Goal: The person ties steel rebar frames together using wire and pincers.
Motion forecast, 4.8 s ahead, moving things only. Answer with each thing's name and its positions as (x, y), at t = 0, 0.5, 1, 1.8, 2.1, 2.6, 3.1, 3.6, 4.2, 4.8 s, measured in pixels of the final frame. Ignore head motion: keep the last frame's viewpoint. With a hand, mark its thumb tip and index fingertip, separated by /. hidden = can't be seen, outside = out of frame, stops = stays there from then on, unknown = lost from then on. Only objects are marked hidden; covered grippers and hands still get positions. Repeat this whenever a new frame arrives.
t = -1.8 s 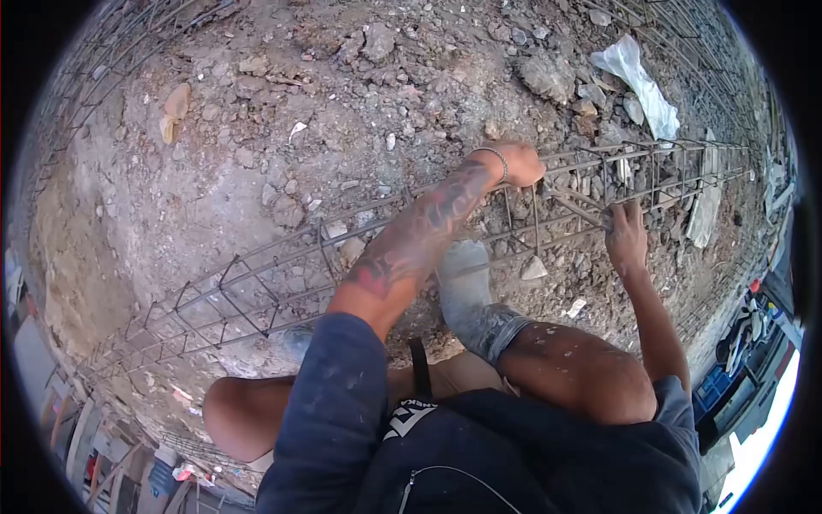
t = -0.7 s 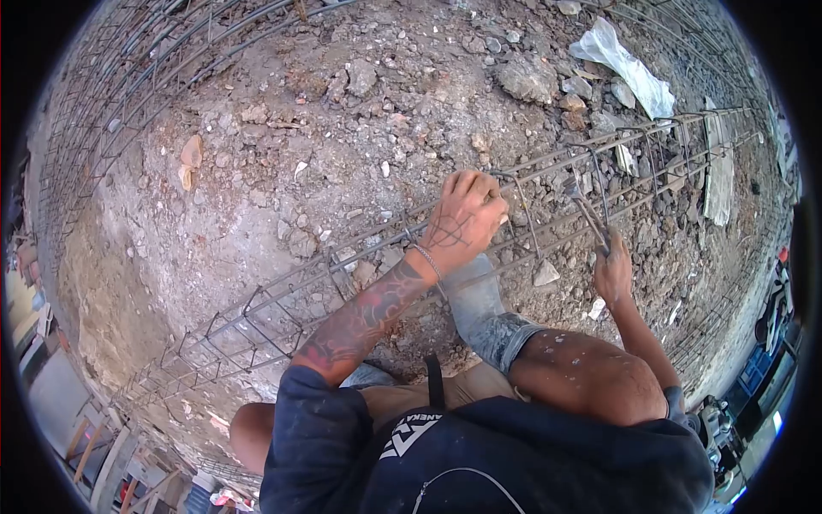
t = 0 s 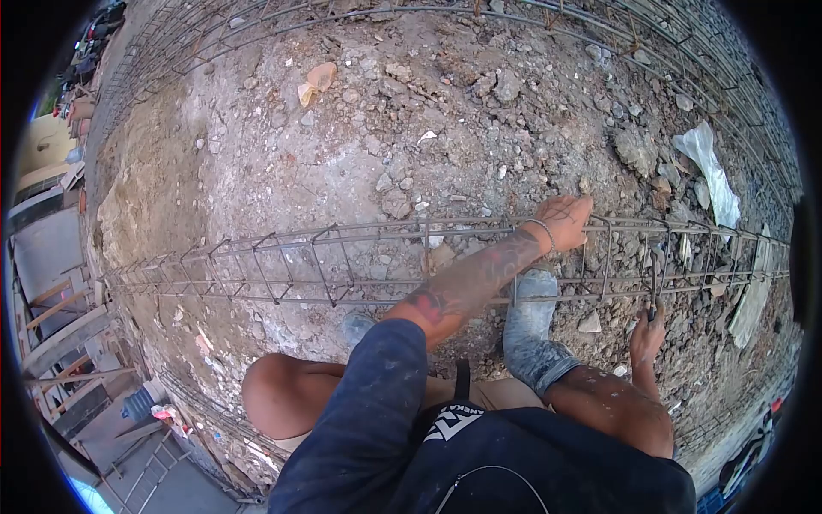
steel pincers with blue handles: (655, 285) (630, 232) (595, 236) (704, 425) (724, 324) (541, 334) (531, 303) (531, 303) (531, 303) (571, 318)
long narrow rebar cage: (426, 260) (392, 266) (425, 257) (434, 248) (420, 246) (426, 251) stops
left hand: (588, 232)/(583, 214) (396, 275)/(369, 268) (430, 263)/(427, 244) (427, 317)/(416, 284) (413, 311)/(404, 295) (421, 321)/(424, 310) (406, 313)/(410, 306) (411, 317)/(413, 313) (387, 278)/(386, 268) (396, 271)/(399, 257)
right hand: (648, 308)/(656, 299) (620, 260)/(618, 243) (561, 277)/(567, 260) (667, 426)/(659, 411) (692, 361)/(689, 340) (558, 381)/(558, 351) (413, 327)/(418, 316) (430, 322)/(430, 312) (431, 337)/(433, 330) (528, 322)/(531, 312)

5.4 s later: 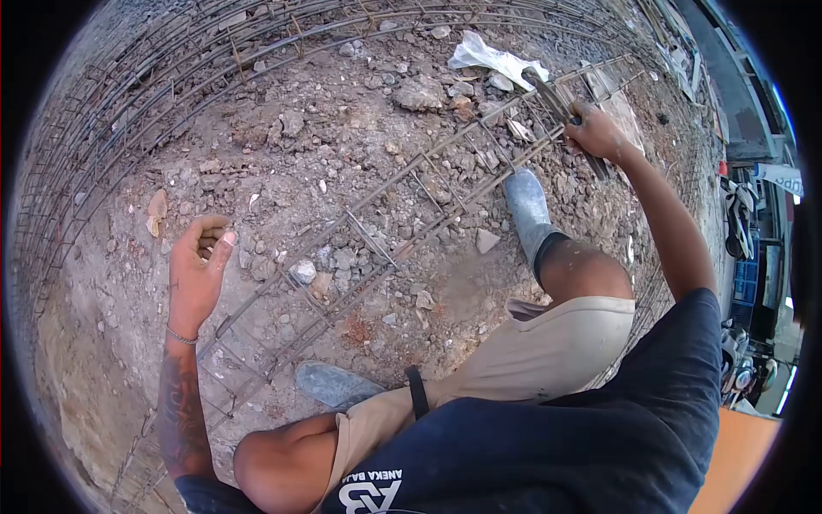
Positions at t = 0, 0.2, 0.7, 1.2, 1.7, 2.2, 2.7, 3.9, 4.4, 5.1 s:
steel pincers with blue handles: (565, 118) (555, 120) (546, 108) (532, 96) (509, 84) (502, 79) (481, 76) (454, 93) stops
left hand: (232, 237)/(224, 223) (363, 172)/(350, 165) (507, 97)/(522, 101) (489, 86)/(511, 86) (481, 90)/(496, 91) (477, 97)/(485, 87) (460, 95)/(465, 81) (459, 141)/(467, 134) (475, 130)/(474, 126) (486, 130)/(474, 132)
right hand: (570, 130)/(571, 124) (561, 118)/(553, 113) (538, 95)/(531, 104) (524, 85)/(526, 91) (515, 91)/(536, 86) (510, 65)/(509, 55) (479, 67)/(468, 65) (465, 60)/(456, 56) (480, 120)/(469, 118) (463, 116)/(466, 130)

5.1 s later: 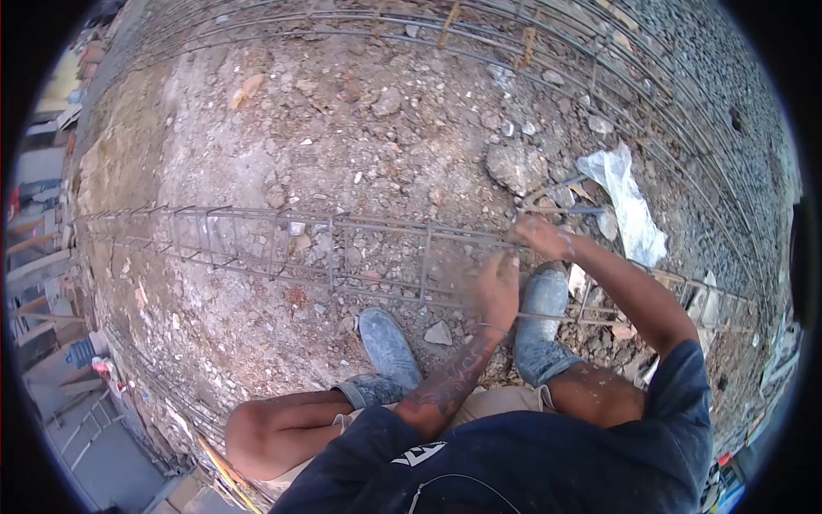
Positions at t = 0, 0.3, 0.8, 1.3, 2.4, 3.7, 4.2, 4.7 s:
steel pincers with blue handles: (555, 199) (555, 199) (555, 199) (555, 199) (540, 204) (596, 232) (614, 201) (596, 218)
left hand: (515, 261)/(506, 252) (512, 256)/(508, 249) (513, 242)/(507, 240) (525, 231)/(521, 224) (514, 264)/(507, 228) (580, 247)/(575, 209) (590, 178)/(577, 168) (556, 160)/(569, 164)
right hand: (515, 228)/(514, 240) (517, 240)/(511, 238) (529, 257)/(529, 243) (527, 267)/(528, 259) (557, 213)/(556, 183) (617, 230)/(604, 228) (633, 195)/(624, 188) (648, 204)/(641, 204)

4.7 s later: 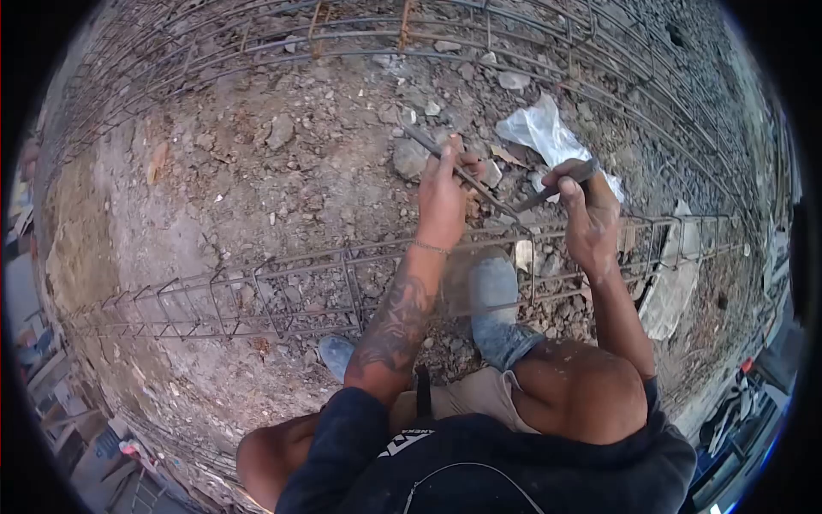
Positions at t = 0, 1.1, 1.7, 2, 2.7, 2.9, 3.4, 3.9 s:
steel pincers with blue handles: (507, 206) (576, 217) (593, 214) (574, 176) (472, 164) (476, 165) (477, 164) (417, 174)
left hand: (449, 148)/(468, 145) (590, 199)/(589, 202) (597, 244)/(594, 203) (580, 187)/(565, 190) (503, 179)/(502, 174) (504, 172)/(502, 166) (498, 166)/(504, 174) (429, 155)/(428, 163)
right hand: (567, 177)/(561, 175) (609, 208)/(605, 210) (635, 187)/(625, 173) (594, 115)/(583, 120) (432, 123)/(441, 128) (439, 129)/(455, 133) (444, 129)/(450, 130) (472, 153)/(474, 128)

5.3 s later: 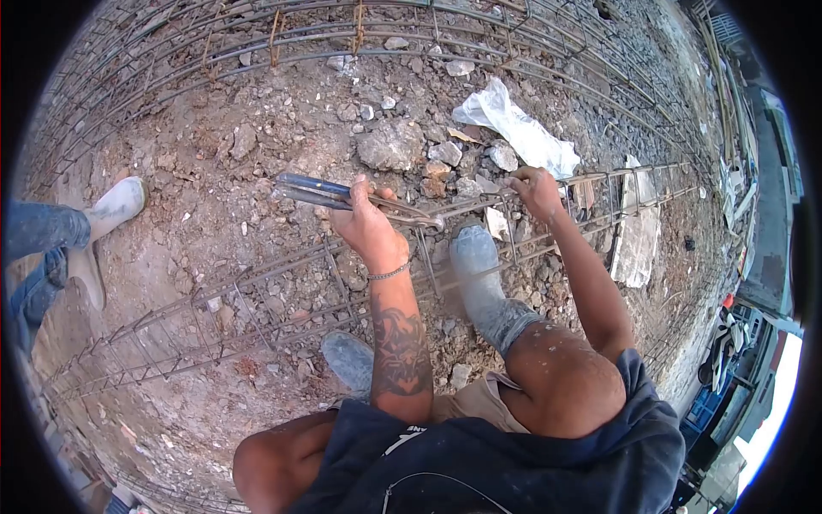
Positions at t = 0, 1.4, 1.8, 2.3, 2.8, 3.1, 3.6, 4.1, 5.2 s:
steel pincers with blue handles: (360, 202) (393, 212) (404, 204) (380, 202) (467, 148) (511, 163) (512, 177) (501, 178) (535, 202)
left hand: (357, 179)/(360, 183) (396, 188)/(395, 194) (410, 182)/(408, 188) (383, 179)/(383, 187) (477, 168)/(462, 173) (511, 186)/(497, 181) (509, 192)/(497, 189) (508, 200)/(486, 189) (601, 210)/(555, 177)
right hand: (506, 183)/(514, 184) (525, 190)/(525, 184) (516, 213)/(513, 215) (524, 180)/(525, 180) (512, 189)/(509, 185) (525, 178)/(534, 174) (517, 209)/(520, 205) (522, 215)/(519, 219) (597, 244)/(614, 219)

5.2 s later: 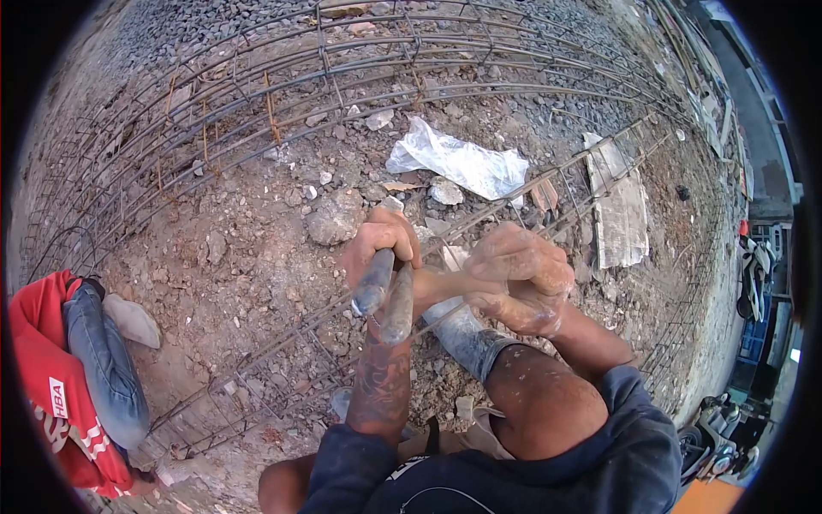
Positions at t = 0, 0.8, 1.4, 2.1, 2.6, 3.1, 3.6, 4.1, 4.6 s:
steel pincers with blue handles: (385, 283) (546, 354) (529, 335) (521, 313) (515, 300) (509, 330) (501, 332) (515, 328) (503, 330)
left hand: (475, 256)/(400, 251) (542, 354)/(545, 332) (516, 297)/(516, 320) (466, 309)/(433, 266) (445, 301)/(434, 265) (454, 305)/(435, 270) (451, 307)/(435, 273) stops
right hand: (466, 299)/(477, 268) (551, 353)/(552, 340) (545, 335)/(538, 333) (540, 336)/(549, 326) (538, 299)/(542, 290) (521, 351)/(522, 351) (511, 355)/(515, 353) (521, 350)/(522, 347) (513, 356)/(514, 347)

